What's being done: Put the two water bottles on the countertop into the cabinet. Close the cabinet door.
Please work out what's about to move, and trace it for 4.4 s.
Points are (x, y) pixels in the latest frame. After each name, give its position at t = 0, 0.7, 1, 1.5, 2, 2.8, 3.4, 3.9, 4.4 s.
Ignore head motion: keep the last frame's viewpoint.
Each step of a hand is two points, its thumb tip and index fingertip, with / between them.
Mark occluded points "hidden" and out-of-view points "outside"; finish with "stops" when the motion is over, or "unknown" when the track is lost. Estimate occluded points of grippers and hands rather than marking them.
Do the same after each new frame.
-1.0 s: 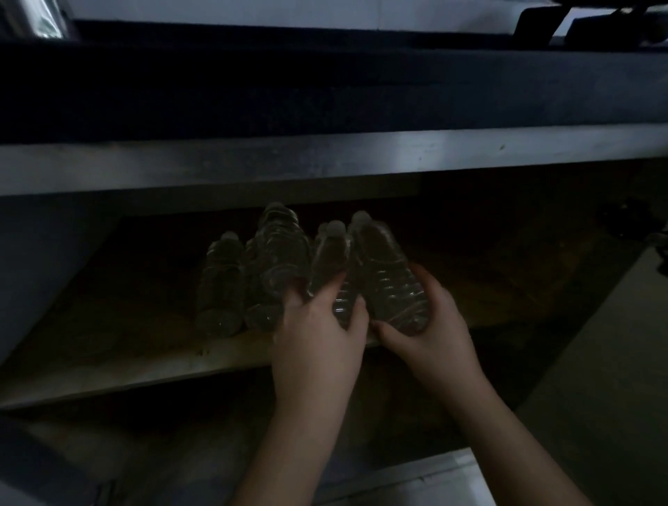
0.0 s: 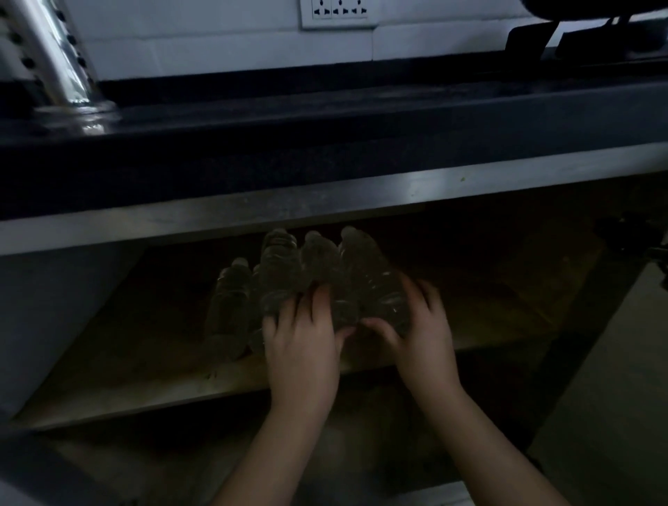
clear plastic water bottle: (372, 280) (365, 265) (364, 263) (364, 263) hidden hidden hidden hidden hidden
pale green cabinet door: (616, 402) (616, 402) (616, 402) (616, 402) (616, 402) (616, 402) outside outside outside
left hand: (348, 345)/(320, 302) (342, 342)/(322, 303) (344, 344)/(325, 305) (336, 373)/(329, 337) outside/(219, 484) unknown
right hand: (365, 319)/(394, 270) (357, 340)/(386, 284) (357, 329)/(377, 281) (375, 376)/(381, 338) outside unknown

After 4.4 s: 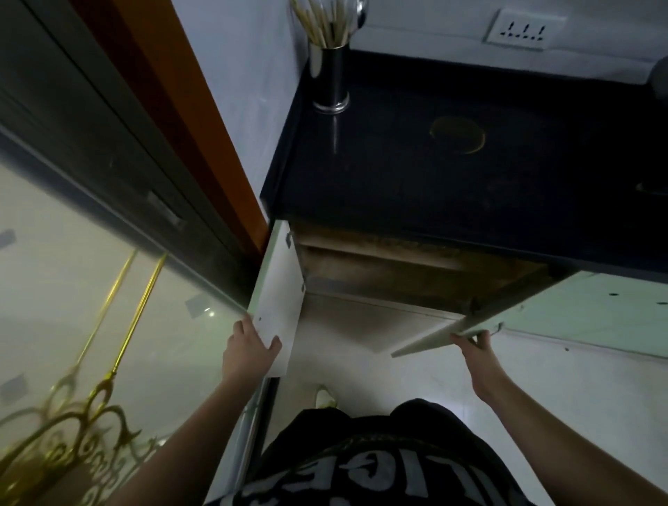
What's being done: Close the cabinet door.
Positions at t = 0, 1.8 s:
pale green cabinet door: (485, 317) (480, 269)
pale green cabinet door: (279, 297) (377, 249)
left hand: (279, 337)/(245, 315) (393, 266)/(386, 254)
right hand: (452, 333)/(466, 320) (467, 275)/(461, 267)

